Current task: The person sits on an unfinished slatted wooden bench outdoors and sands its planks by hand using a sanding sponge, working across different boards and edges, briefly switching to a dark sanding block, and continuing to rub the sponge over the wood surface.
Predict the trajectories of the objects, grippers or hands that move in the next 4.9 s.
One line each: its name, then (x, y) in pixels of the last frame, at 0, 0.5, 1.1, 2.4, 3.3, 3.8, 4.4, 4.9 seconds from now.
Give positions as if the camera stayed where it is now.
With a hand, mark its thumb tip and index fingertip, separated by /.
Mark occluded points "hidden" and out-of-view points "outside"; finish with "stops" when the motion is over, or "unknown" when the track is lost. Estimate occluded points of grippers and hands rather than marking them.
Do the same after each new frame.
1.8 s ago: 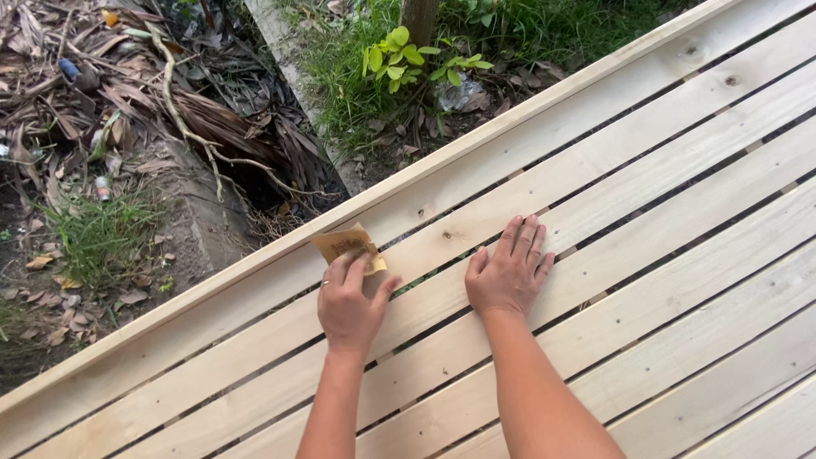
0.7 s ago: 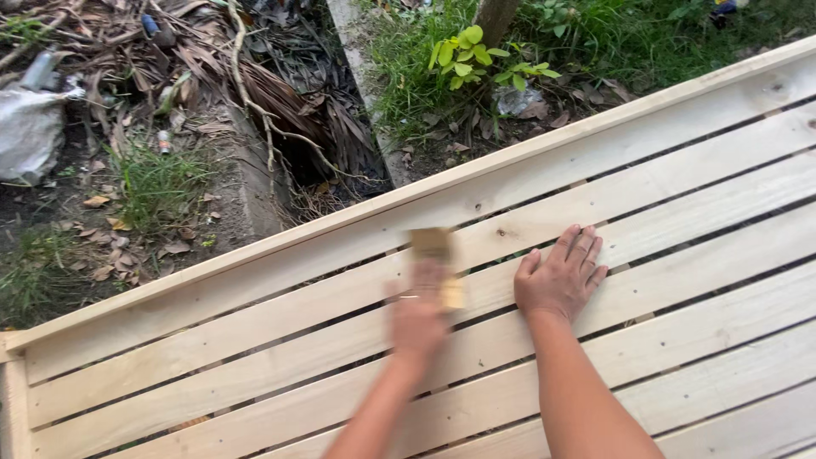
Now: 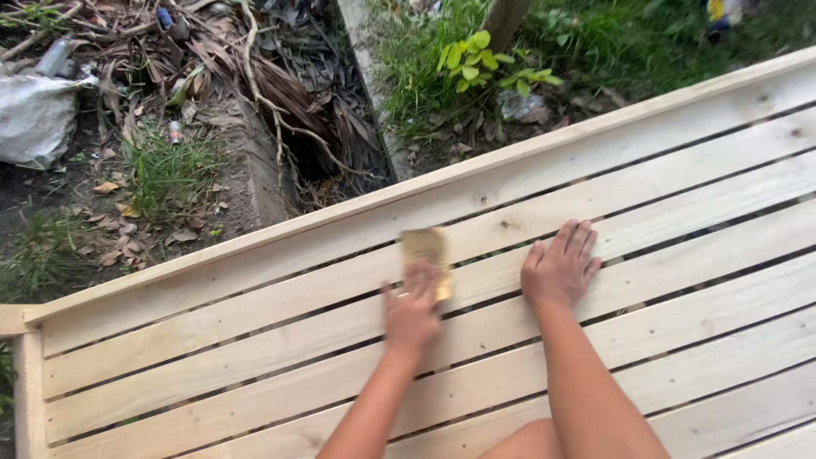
folded sandpaper sheet, tan back and dark grit side: (426, 260) (418, 275) (478, 224) (525, 210) (505, 228) (210, 307) (379, 220) (284, 275)
left hand: (438, 304)/(434, 267) (421, 320)/(425, 277) (478, 261)/(483, 225) (531, 253)/(530, 218) (507, 269)/(507, 235) (243, 322)/(216, 305) (284, 300)/(269, 295) (274, 316)/(241, 305)
right hand: (541, 243)/(579, 219) (545, 268)/(578, 240) (546, 269)/(578, 240) (545, 268)/(577, 238) (551, 264)/(584, 235) (562, 245)/(593, 217) (361, 248)/(371, 238) (313, 293)/(278, 263)

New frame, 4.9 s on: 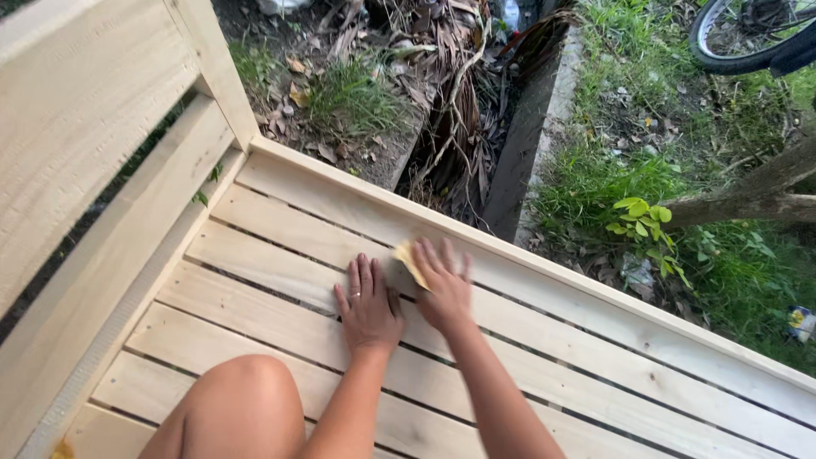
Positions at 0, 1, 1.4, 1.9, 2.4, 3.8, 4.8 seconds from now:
folded sandpaper sheet, tan back and dark grit side: (416, 261) (559, 299) (449, 270) (478, 273) (559, 300) (565, 318) (472, 283)
right hand: (426, 294)/(419, 249) (554, 315)/(567, 284) (457, 286)/(455, 251) (473, 286)/(468, 264) (555, 315)/(554, 289) (554, 331)/(574, 302) (455, 312)/(463, 273)

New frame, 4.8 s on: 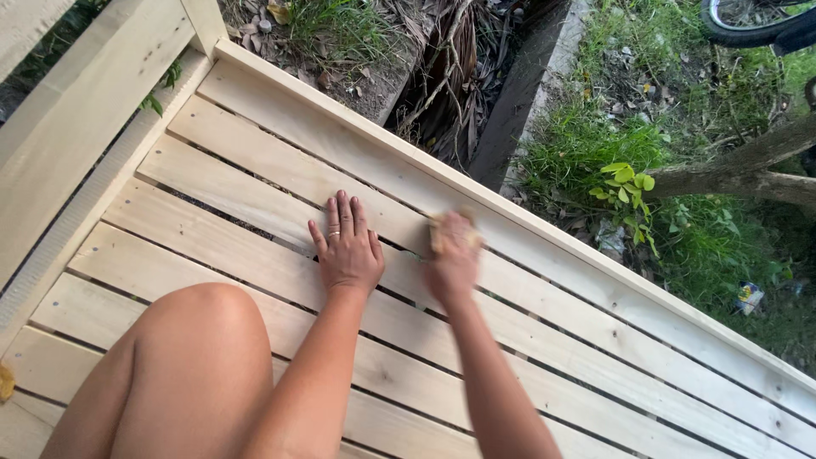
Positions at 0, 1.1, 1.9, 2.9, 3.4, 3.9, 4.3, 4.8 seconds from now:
folded sandpaper sheet, tan back and dark grit side: (453, 232) (522, 248) (519, 270) (489, 294) (388, 237) (377, 205) (381, 177) (379, 226)
left hand: (373, 233)/(353, 198) (369, 233)/(351, 198) (368, 233)/(350, 196) (343, 243)/(312, 212) (347, 242)/(318, 214) stops
right hand: (432, 260)/(445, 222) (511, 256)/(521, 234) (500, 293)/(513, 255) (479, 326)/(475, 283) (389, 272)/(376, 229) (371, 241)/(367, 198) (377, 202)/(373, 164) (376, 250)/(373, 211)

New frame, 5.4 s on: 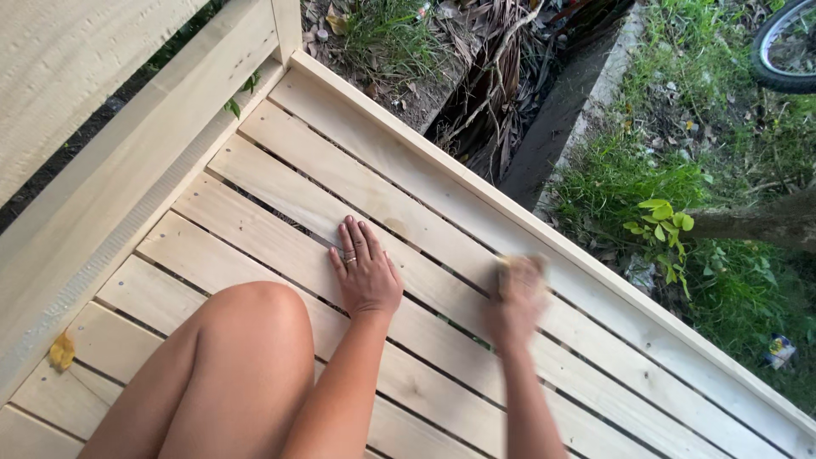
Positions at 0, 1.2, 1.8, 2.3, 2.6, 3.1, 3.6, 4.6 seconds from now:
folded sandpaper sheet, tan back and dark grit side: (519, 274) (487, 230) (419, 205) (555, 313) (456, 266) (462, 279) (578, 374) (475, 256)
left hand: (385, 254)/(360, 222) (381, 253)/(355, 219) (379, 251)/(353, 219) (378, 250)/(353, 216) (374, 246)/(351, 213) (374, 247)/(349, 213) (396, 252)/(382, 213) (470, 266)/(463, 258)
right hand: (496, 295)/(514, 257) (480, 245)/(485, 218) (408, 238)/(414, 197) (527, 322)/(551, 295) (445, 295)/(442, 260) (448, 306)/(453, 271) (564, 373)/(587, 370) (620, 278)/(616, 258)

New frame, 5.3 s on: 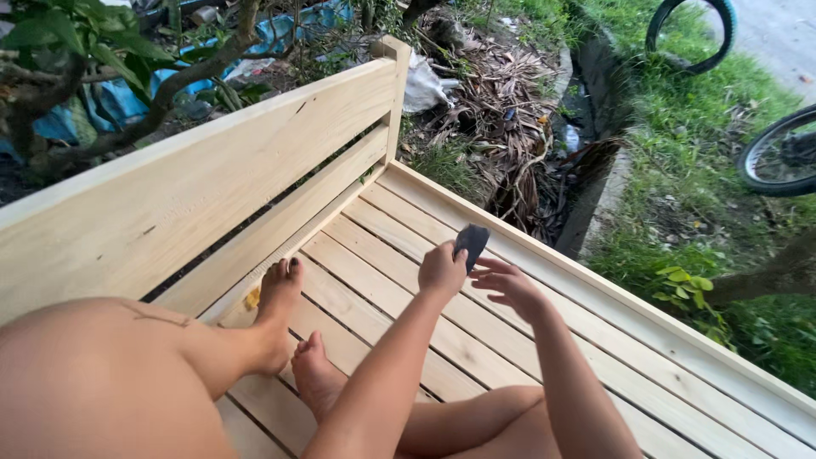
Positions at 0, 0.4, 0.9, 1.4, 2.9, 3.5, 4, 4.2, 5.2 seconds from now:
folded sandpaper sheet, tan back and dark grit side: (471, 246) (445, 257) (462, 270) (465, 272) (432, 257) (410, 244) (415, 249) (416, 250) (390, 227)
left hand: (464, 247)/(460, 251) (438, 261)/(444, 245) (462, 290)/(466, 265) (460, 289)/(471, 266) (434, 274)/(439, 250) (401, 256)/(406, 228) (408, 263)/(412, 234) (408, 264)/(411, 234) (402, 247)/(402, 221)
right hand: (480, 275)/(474, 262) (472, 267)/(474, 253) (493, 272)/(493, 258) (496, 285)/(501, 263) (462, 276)/(477, 253) (446, 262)/(460, 234) (451, 266)/(466, 240) (446, 268)/(457, 241) (464, 284)/(471, 257)

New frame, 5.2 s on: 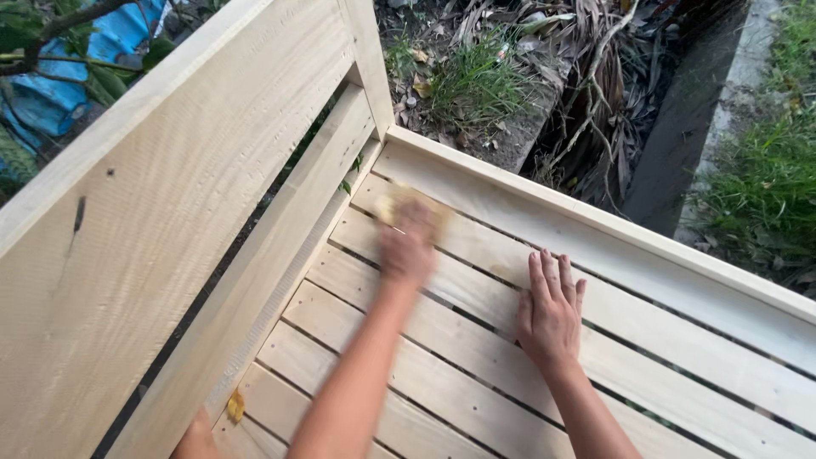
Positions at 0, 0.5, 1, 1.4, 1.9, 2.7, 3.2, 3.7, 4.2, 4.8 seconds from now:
folded sandpaper sheet, tan back and dark grit side: (412, 214) (395, 188) (389, 170) (527, 245) (502, 222) (407, 212) (446, 230) (519, 244) (485, 242) (490, 241)
left hand: (433, 239)/(426, 202) (427, 209)/(425, 176) (404, 189)/(402, 173) (513, 262)/(535, 240) (488, 240)/(497, 213) (432, 237)/(436, 206) (462, 257)/(458, 224) (530, 259)/(542, 251) (492, 261)/(493, 240) (497, 260)/(501, 238)
right hand: (530, 295)/(537, 255) (561, 292)/(578, 252) (555, 294)/(573, 251) (572, 299)/(592, 252) (567, 299)/(584, 251) (582, 304)/(599, 257) (592, 304)/(624, 259) (587, 300)/(613, 257) (563, 281)/(549, 258) (575, 284)/(562, 263)

